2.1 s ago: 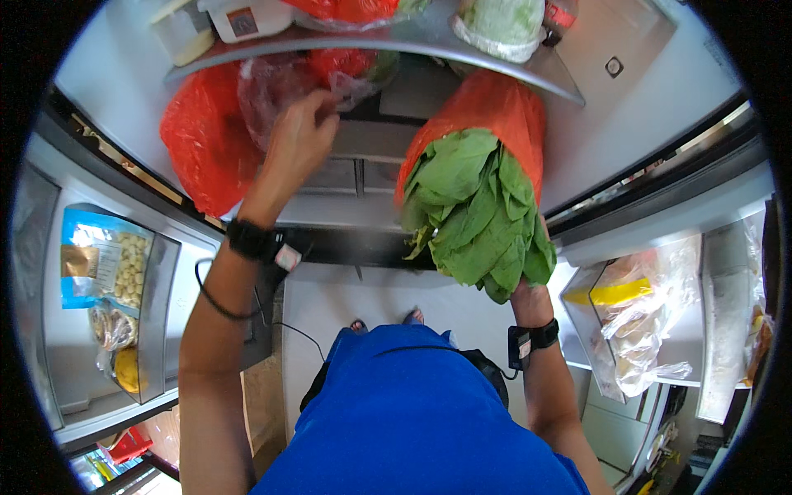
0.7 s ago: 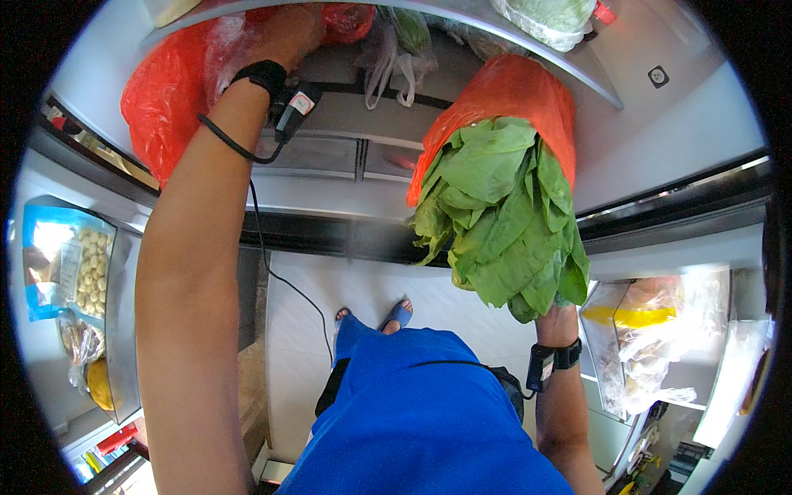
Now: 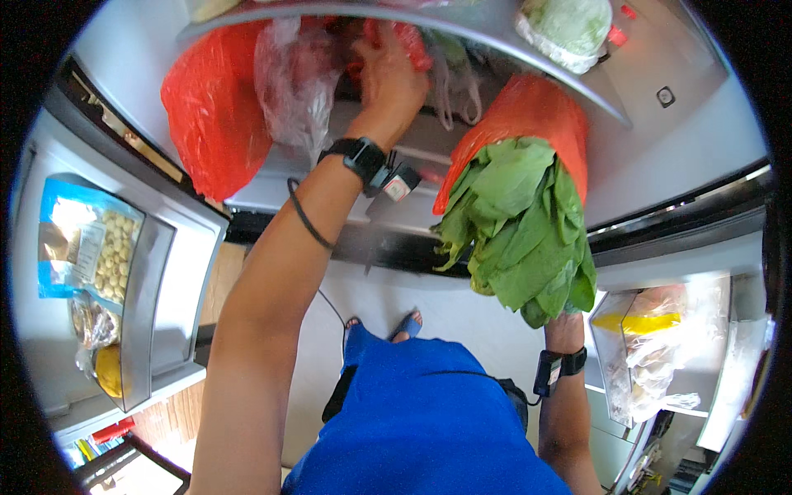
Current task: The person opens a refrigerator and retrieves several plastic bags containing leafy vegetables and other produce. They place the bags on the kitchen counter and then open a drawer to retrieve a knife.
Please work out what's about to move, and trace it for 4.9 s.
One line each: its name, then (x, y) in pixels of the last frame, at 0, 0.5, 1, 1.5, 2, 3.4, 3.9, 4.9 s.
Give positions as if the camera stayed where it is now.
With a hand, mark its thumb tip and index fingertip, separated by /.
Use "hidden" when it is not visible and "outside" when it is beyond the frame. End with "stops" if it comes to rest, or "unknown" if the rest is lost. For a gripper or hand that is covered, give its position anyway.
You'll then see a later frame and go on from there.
small round red bag of produce: (396, 47) (384, 76) hidden hidden hidden hidden (373, 62) (373, 62)
left hand: (418, 77)/(387, 21) (387, 36)/(377, 31) (407, 54)/(403, 28) (384, 20)/outside outside outside outside unknown
right hand: (539, 304)/(538, 288) (566, 234)/(545, 216) (551, 236)/(537, 225) (532, 241)/(527, 221) (528, 239)/(523, 220) (535, 236)/(520, 223) (528, 234)/(511, 222) (541, 232)/(517, 214)

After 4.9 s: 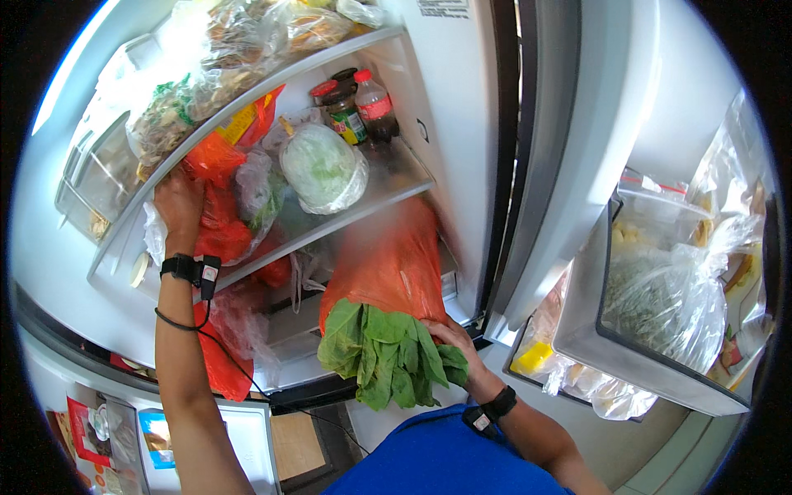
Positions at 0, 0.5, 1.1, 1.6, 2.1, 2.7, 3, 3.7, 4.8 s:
crumpled red plastic bag over a dish: (217, 204) (220, 207) (156, 232) stops
clear bag of dried food with green print: (167, 121) (167, 121) (167, 121) (167, 121) (174, 101) (192, 82) (178, 92) (152, 124) (152, 124)
clear bag of brown dried food: (235, 37) (235, 37) (235, 37) (235, 37) (235, 37) (235, 37) (235, 37) (239, 22) (249, 26)
left hand: (194, 178)/(174, 150) (208, 151)/(200, 136) (260, 152)/(250, 109) (224, 176)/(220, 154) (187, 115)/(163, 75) (174, 87)/(170, 66) (174, 120)/(162, 85) (243, 31)/(220, 5) (271, 50)/(255, 13)

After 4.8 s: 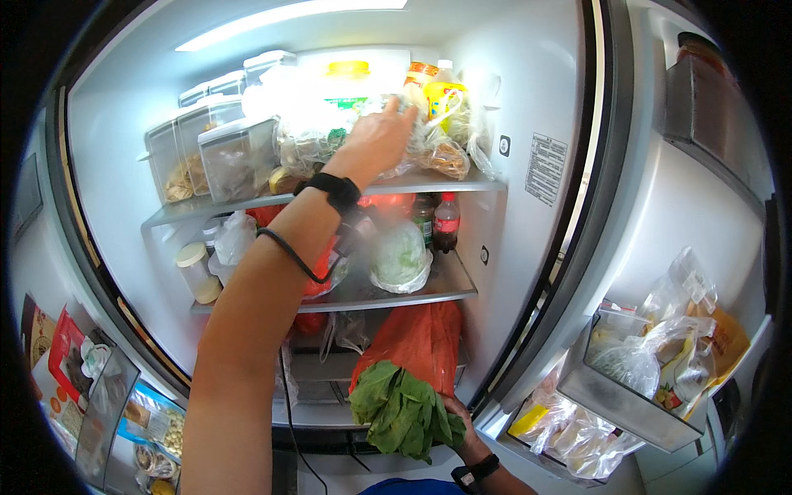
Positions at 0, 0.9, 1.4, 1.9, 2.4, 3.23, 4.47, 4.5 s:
large red plastic bag of vegetables: (248, 378) (248, 378) (248, 378) (248, 378) (221, 360) (178, 399) (249, 404) (235, 412)
left hand: (404, 149)/(403, 112) (450, 165)/(459, 148) (332, 349)/(336, 332) (238, 380)/(215, 358) (234, 366)/(220, 351) (197, 413)/(188, 398) (303, 471)/(299, 453) (292, 464)/(281, 443)
right hand: (440, 403)/(430, 397) (445, 395)/(431, 391) (451, 396)/(437, 390) (454, 394)/(440, 385) (477, 404)/(455, 397) (314, 397)/(319, 387) (303, 415)/(281, 416) (304, 415)/(282, 416)

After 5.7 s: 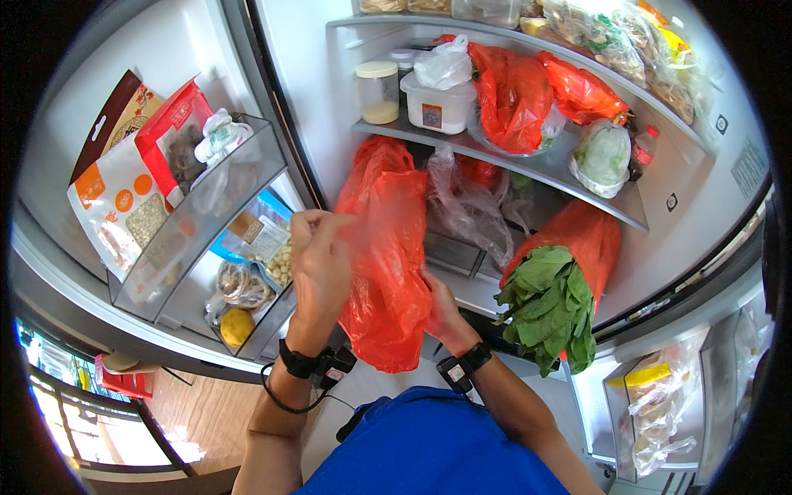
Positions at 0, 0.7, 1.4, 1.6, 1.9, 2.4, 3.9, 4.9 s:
large red plastic bag of vegetables: (384, 260) (383, 264) (384, 254) (385, 252) (385, 255) (393, 259) (394, 268) (387, 303)
left hand: (330, 241)/(346, 222) (370, 271)/(365, 242) (376, 319)/(377, 261) (367, 310)/(372, 240) (365, 291)/(346, 215) (342, 252)/(347, 220) (451, 349)/(421, 272) (371, 319)/(382, 311)
right hand: (421, 264)/(397, 262) (421, 272)/(396, 267) (427, 266)/(397, 256) (424, 266)/(395, 257) (424, 268)/(394, 264) (419, 281)/(407, 262) (431, 299)/(415, 296) (412, 349)/(406, 335)

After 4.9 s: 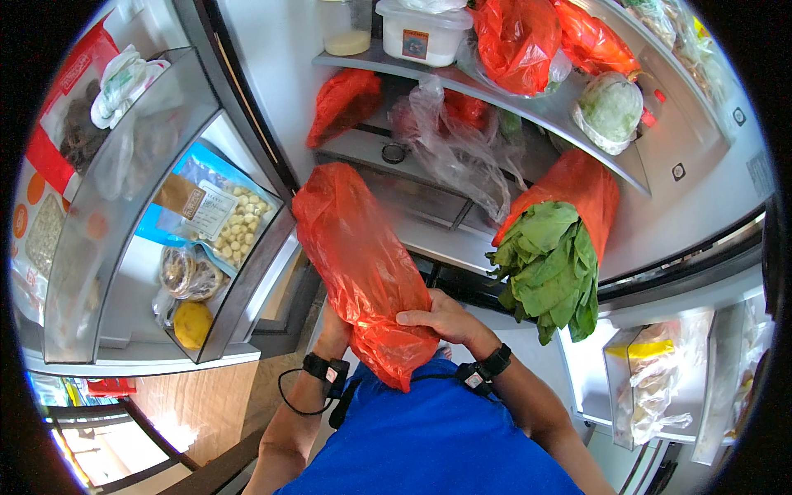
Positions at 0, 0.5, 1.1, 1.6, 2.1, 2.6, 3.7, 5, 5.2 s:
large red plastic bag of vegetables: (361, 266) (370, 238) (392, 237) (415, 290) (431, 299) (427, 291) (426, 297) (430, 317) (431, 310)
small narrow red plastic bag: (343, 103) (343, 103) (343, 103) (343, 103) (348, 95) (355, 113) (346, 99) stops
clear plastic bag with purple produce: (445, 139) (445, 139) (445, 139) (445, 139) (445, 139) (445, 139) (409, 129) (398, 117) (404, 122)
left hand: (344, 284)/(354, 273) (359, 269)/(345, 247) (388, 296)/(362, 263) (341, 148)/(328, 134) (351, 123)/(333, 111) (346, 113)/(357, 113) (404, 147)/(384, 89) (400, 150)/(378, 121) (388, 143)/(373, 133)
right hand: (397, 321)/(387, 302) (411, 292)/(426, 256) (400, 311)/(427, 239) (448, 331)/(426, 300) (457, 339)/(441, 305) (456, 331)/(438, 296) (450, 334)/(436, 299) (454, 351)/(440, 325) (455, 349)/(443, 321)

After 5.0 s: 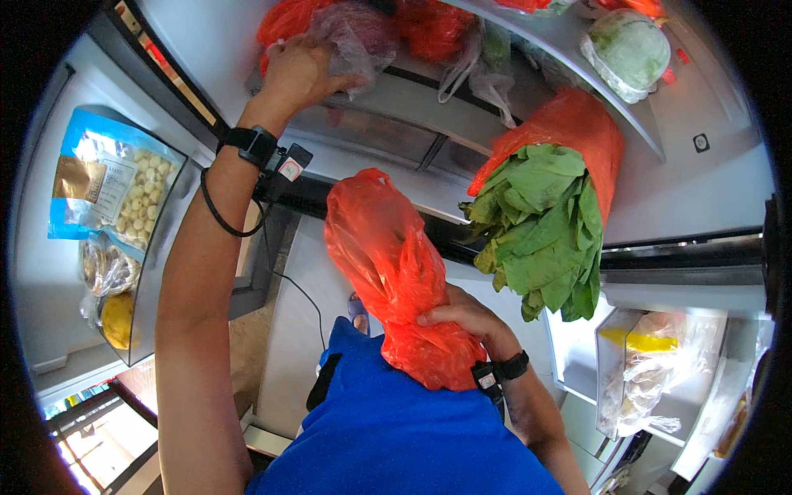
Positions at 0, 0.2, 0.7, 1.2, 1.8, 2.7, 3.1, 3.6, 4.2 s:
large red plastic bag of vegetables: (392, 278) (392, 270) (407, 250) (397, 263) (402, 269) (400, 269) (397, 271) (397, 275) (404, 275)
clear plastic bag with purple produce: (354, 40) (362, 45) (353, 33) (353, 18) (318, 18) (326, 29) stops
left hand: (355, 78)/(329, 46) (339, 70)/(322, 60) (304, 20)/(317, 19) (370, 39)/(320, 24) (321, 45)/(294, 30) (405, 37)/(418, 14) (429, 85)/(434, 73) (423, 79)/(424, 44) (401, 51)/(388, 40)
right hand: (420, 322)/(406, 287) (421, 321)/(408, 282) (436, 321)/(428, 276) (420, 326)/(413, 288) (427, 324)/(417, 290) (428, 323)/(418, 293) (417, 323)/(409, 292) stops

